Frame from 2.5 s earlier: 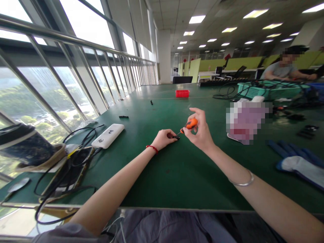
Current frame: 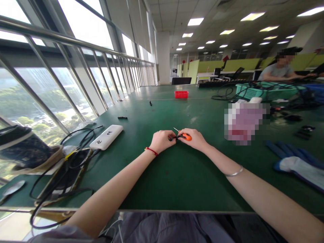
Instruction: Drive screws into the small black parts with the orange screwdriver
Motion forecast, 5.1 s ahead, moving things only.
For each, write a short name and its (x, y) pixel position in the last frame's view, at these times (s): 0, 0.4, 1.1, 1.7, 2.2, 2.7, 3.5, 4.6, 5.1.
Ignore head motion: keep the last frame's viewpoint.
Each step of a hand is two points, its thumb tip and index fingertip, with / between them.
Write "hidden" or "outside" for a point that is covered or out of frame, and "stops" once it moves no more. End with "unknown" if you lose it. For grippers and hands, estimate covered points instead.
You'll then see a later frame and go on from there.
orange screwdriver: (184, 135) (184, 133) (190, 129) (191, 130) (190, 131) (190, 132) (196, 120) (191, 125) (190, 125)
small black plastic part: (175, 137) (177, 135) (177, 137) (131, 130) (130, 130) (130, 131) (174, 136) stops
left hand: (174, 140)/(175, 138) (173, 138)/(175, 137) (176, 140)/(176, 140) (132, 131)/(130, 131) (129, 130)/(127, 130) (130, 130)/(128, 130) (175, 139)/(175, 137) (177, 141)/(177, 139) (177, 141)/(177, 139)
right hand: (180, 139)/(178, 137) (179, 137)/(179, 134) (186, 131)/(184, 131) (187, 133)/(185, 133) (187, 134)/(185, 134) (186, 134)/(184, 135) (196, 117)/(199, 118) (187, 125)/(190, 121) (185, 126)/(187, 118)

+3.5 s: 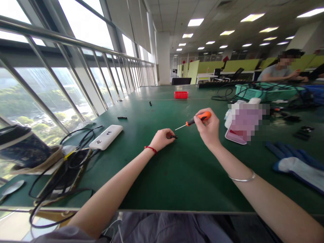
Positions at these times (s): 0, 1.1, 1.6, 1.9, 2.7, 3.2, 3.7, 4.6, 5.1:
orange screwdriver: (195, 120) (190, 126) (189, 126) (186, 126) (186, 126) (190, 128) (189, 129) stops
right hand: (195, 117)/(198, 118) (186, 125)/(189, 121) (184, 127)/(187, 119) (183, 129)/(184, 120) (184, 128)/(187, 117) (183, 126)/(187, 118) (181, 126)/(183, 121) (183, 128)/(186, 118) (183, 126)/(188, 116)

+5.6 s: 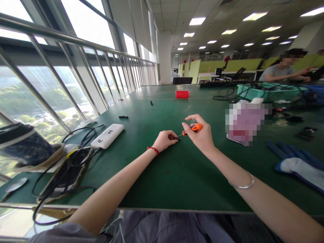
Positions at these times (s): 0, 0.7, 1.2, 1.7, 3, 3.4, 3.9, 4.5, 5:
orange screwdriver: (191, 130) (190, 130) (192, 130) (196, 127) (193, 123) (194, 126) stops
right hand: (184, 125)/(187, 122) (181, 129)/(187, 118) (184, 126)/(187, 120) (192, 121)/(195, 130) (190, 121)/(193, 117) (191, 120)/(194, 119) (191, 120)/(193, 119) (189, 122)/(191, 119) (189, 122)/(190, 119)

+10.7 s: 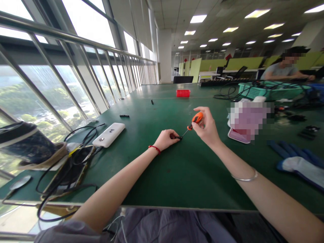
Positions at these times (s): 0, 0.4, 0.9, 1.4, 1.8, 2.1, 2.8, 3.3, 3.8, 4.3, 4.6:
orange screwdriver: (193, 124) (193, 123) (196, 127) (196, 127) (196, 126) (195, 124) (202, 124) (187, 132) stops
right hand: (191, 124)/(194, 112) (190, 124)/(194, 111) (189, 122)/(193, 116) (192, 120)/(192, 118) (191, 121)/(192, 121) (189, 121)/(193, 118) (197, 115)/(194, 121) (182, 137)/(180, 132) (183, 135)/(181, 133) stops

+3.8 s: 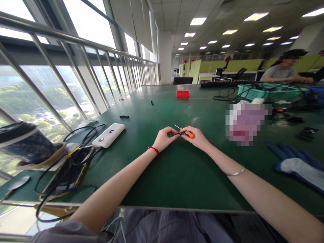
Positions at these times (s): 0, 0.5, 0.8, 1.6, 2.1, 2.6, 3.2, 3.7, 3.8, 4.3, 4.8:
orange screwdriver: (186, 132) (185, 135) (185, 134) (185, 134) (185, 134) (193, 128) (192, 129) stops
small black plastic part: (177, 134) (177, 136) (178, 136) (177, 136) (177, 137) (173, 135) (133, 129) stops
left hand: (179, 135)/(178, 135) (178, 137)/(178, 138) (177, 137)/(180, 137) (173, 135)/(173, 135) (176, 138)/(176, 138) (173, 137)/(174, 137) (132, 126)/(130, 125) (133, 127)/(131, 127) stops
right hand: (182, 136)/(180, 134) (181, 138)/(180, 136) (181, 138)/(180, 136) (181, 137)/(180, 135) (181, 137)/(179, 136) (190, 131)/(188, 129) (189, 132)/(187, 131) stops

